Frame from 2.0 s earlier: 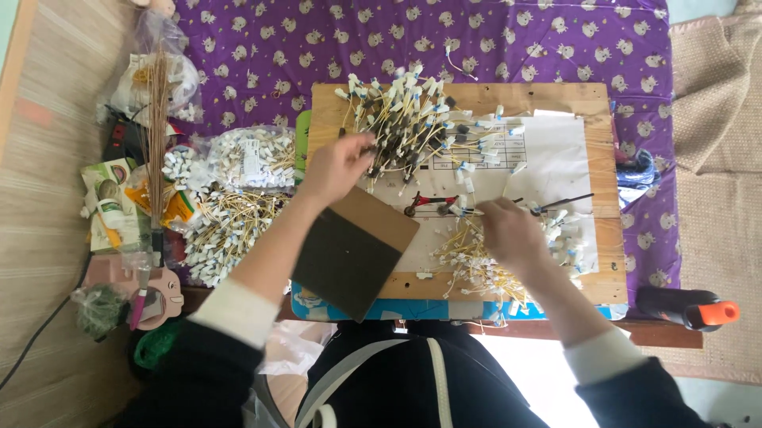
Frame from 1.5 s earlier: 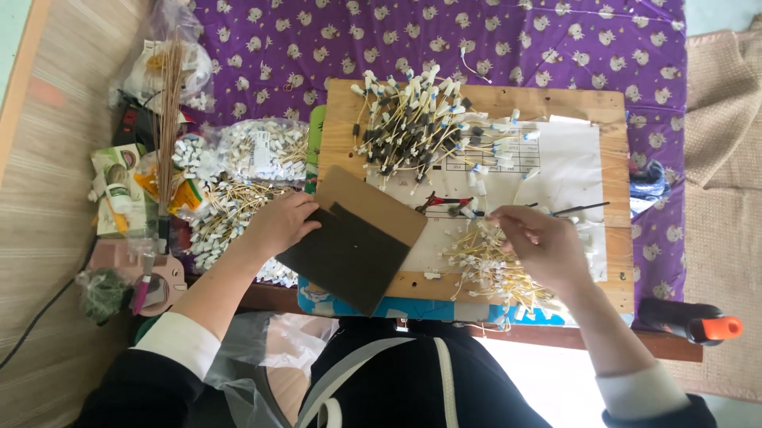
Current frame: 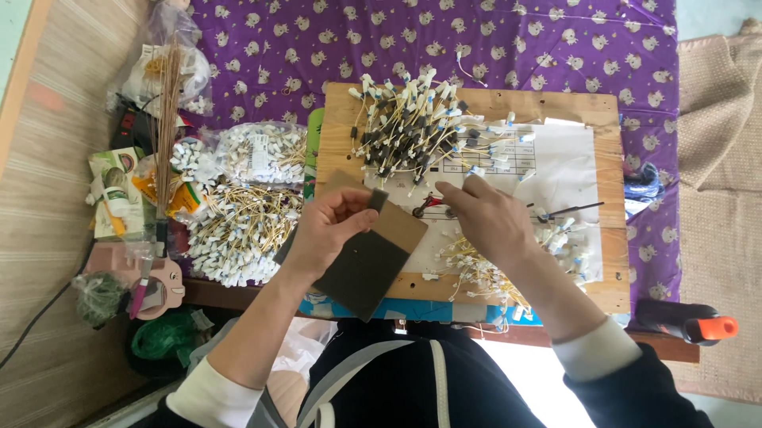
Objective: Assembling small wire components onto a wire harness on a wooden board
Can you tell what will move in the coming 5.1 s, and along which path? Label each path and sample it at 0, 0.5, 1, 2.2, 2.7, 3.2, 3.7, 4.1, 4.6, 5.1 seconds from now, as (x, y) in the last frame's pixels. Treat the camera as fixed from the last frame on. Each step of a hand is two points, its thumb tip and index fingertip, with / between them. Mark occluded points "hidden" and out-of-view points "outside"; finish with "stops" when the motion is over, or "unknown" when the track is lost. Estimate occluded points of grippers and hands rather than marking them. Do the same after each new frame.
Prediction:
yellow wire with white connectors: (442, 194) (441, 201) (454, 203) (454, 211) (459, 218) (462, 219) (413, 126) hidden hidden hidden
small black foam strip: (377, 201) (426, 225) (451, 209) (456, 204) (456, 218) (463, 220) (404, 125) hidden hidden hidden
yellow wire with white connectors: hidden hidden hidden hidden hidden hidden hidden hidden (483, 177) (434, 200)
left hand: (380, 218)/(373, 200) (427, 236)/(424, 228) (452, 212)/(446, 215) (406, 164)/(461, 206) (462, 234)/(460, 192) (455, 217)/(465, 189) (403, 137)/(402, 117) (311, 231)/(317, 209) (315, 237)/(303, 233) (319, 243)/(308, 240)
right hand: (451, 198)/(442, 191) (455, 208)/(441, 194) (467, 205)/(454, 188) (479, 213)/(467, 218) (476, 213)/(471, 216) (477, 221)/(473, 224) (492, 215)/(487, 214) (492, 250)/(495, 252) (510, 190)/(486, 183) (438, 198)/(433, 200)

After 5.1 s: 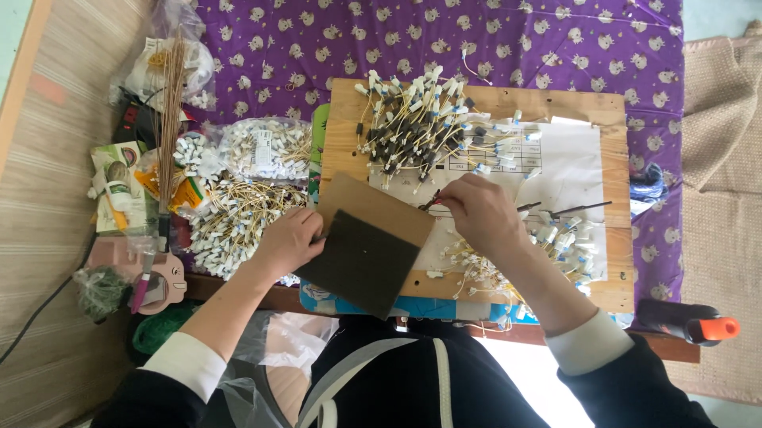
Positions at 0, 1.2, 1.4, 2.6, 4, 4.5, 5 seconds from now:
yellow wire with white connectors: (441, 200) (459, 201) (461, 202) (474, 211) hidden hidden hidden
small black foam strip: hidden (455, 206) (458, 204) (472, 213) hidden hidden hidden
yellow wire with white connectors: hidden hidden hidden hidden (532, 265) (483, 204) (456, 194)
left hand: (324, 241)/(312, 238) (462, 200)/(450, 212) (458, 206)/(457, 231) (468, 207)/(479, 183) (320, 258)/(322, 232) (323, 259)/(311, 255) (394, 249)/(380, 219)
right hand: (445, 197)/(440, 200) (474, 205)/(463, 195) (476, 196)/(467, 196) (484, 215)/(486, 220) (542, 274)/(538, 272) (500, 210)/(484, 205) (460, 196)/(452, 194)

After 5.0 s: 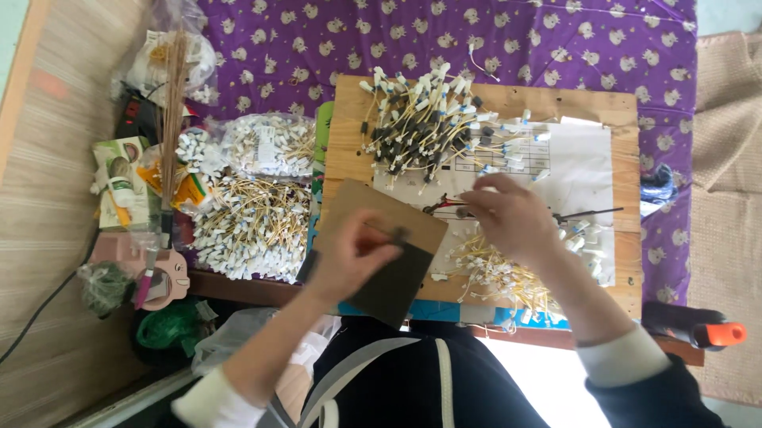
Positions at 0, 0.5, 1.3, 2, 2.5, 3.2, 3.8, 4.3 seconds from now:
yellow wire with white connectors: (464, 199) (470, 204) (470, 207) (476, 220) hidden hidden hidden hidden
small black foam strip: (399, 237) (462, 208) (471, 199) (478, 219) hidden hidden hidden hidden
yellow wire with white connectors: hidden hidden hidden hidden hidden (520, 226) (462, 203) (468, 203)
left hand: (400, 254)/(386, 223) (463, 215)/(457, 213) (440, 172)/(480, 198) (450, 186)/(471, 183) (464, 174)/(476, 158) (326, 268)/(327, 240) (326, 270)/(313, 268) (457, 240)/(453, 232)
right hand: (469, 201)/(460, 199) (481, 206)/(477, 201) (488, 208)/(486, 209) (495, 224)/(490, 228) (549, 194)/(539, 175) (530, 225)/(522, 218) (467, 197)/(462, 193) (475, 204)/(469, 199)

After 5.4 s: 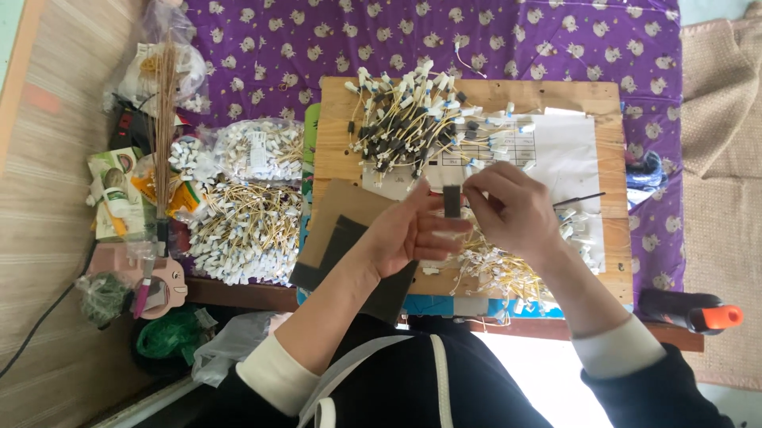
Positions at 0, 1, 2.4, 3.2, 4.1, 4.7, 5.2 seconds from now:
small black foam strip: hidden hidden hidden (335, 250) (449, 201) (461, 195) (462, 201)
left hand: (423, 177)/(463, 203) (468, 226)/(459, 182) (317, 282)/(319, 249) (341, 265)/(334, 253) (454, 200)/(444, 211) (426, 164)/(465, 192) (453, 197)/(461, 181)
right hand: (470, 188)/(465, 190) (477, 215)/(472, 217) (476, 217)/(472, 216) (462, 201)/(453, 194) (465, 201)/(454, 191) (471, 206)/(468, 205) (484, 207)/(475, 207)

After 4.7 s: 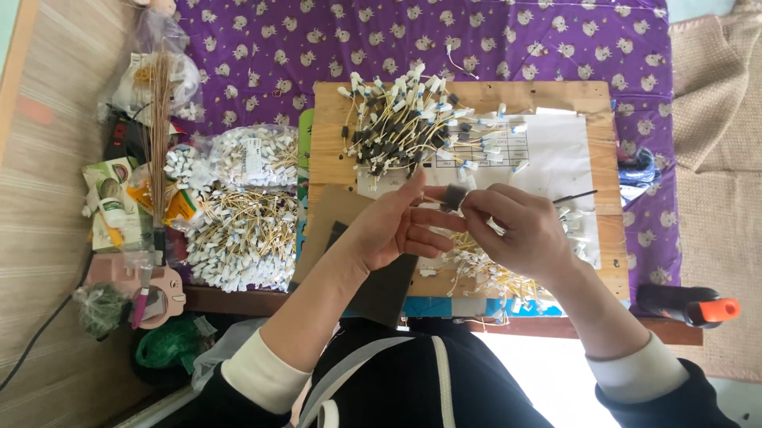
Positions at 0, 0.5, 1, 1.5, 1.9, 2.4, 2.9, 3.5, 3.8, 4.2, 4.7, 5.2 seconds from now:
yellow wire with white connectors: (452, 202) (450, 202) (454, 217) (398, 141) hidden hidden hidden hidden hidden hidden hidden hidden
small black foam strip: (454, 197) (455, 204) (460, 217) (389, 146) hidden hidden hidden hidden hidden hidden hidden hidden
yellow wire with white connectors: hidden hidden hidden hidden (467, 213) (441, 197) stops
small black foam strip: hidden hidden hidden hidden hidden hidden hidden hidden (379, 236) (441, 207) stops
left hand: (418, 168)/(458, 195) (446, 200)/(454, 184) (458, 235)/(467, 176) (400, 158)/(409, 136) (304, 298)/(306, 265) (315, 298)/(303, 299) (313, 327)/(301, 324) (303, 335)/(296, 325) (381, 254)/(376, 243) (445, 216)/(422, 215) (443, 208)/(420, 213) (444, 199)/(415, 208)
right hand: (464, 208)/(461, 208) (476, 209)/(468, 209) (475, 223)/(471, 229) (477, 223)/(466, 217) (469, 227)/(465, 226) (446, 197)/(442, 189) (454, 200)/(447, 192) (452, 201)/(448, 192) (455, 202)/(449, 192) stops

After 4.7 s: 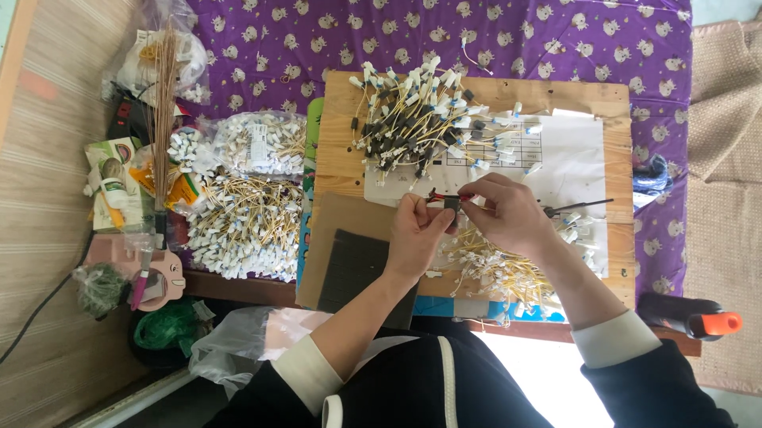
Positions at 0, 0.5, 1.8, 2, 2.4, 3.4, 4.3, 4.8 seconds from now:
yellow wire with white connectors: (455, 199) (457, 202) (457, 212) (460, 212) (429, 127) hidden hidden hidden
left hand: (454, 211)/(429, 215) (455, 202)/(424, 209) (440, 184)/(458, 174) (464, 224)/(474, 182) (434, 139)/(437, 127) (345, 258)/(330, 238) (455, 209)/(448, 215) (455, 204)/(447, 225)
right hand: (468, 202)/(462, 193) (469, 201)/(460, 194) (479, 213)/(474, 214) (484, 216)/(481, 216) (532, 186)/(527, 178) (478, 204)/(468, 196) (468, 202)/(462, 191) (468, 197)/(460, 193)

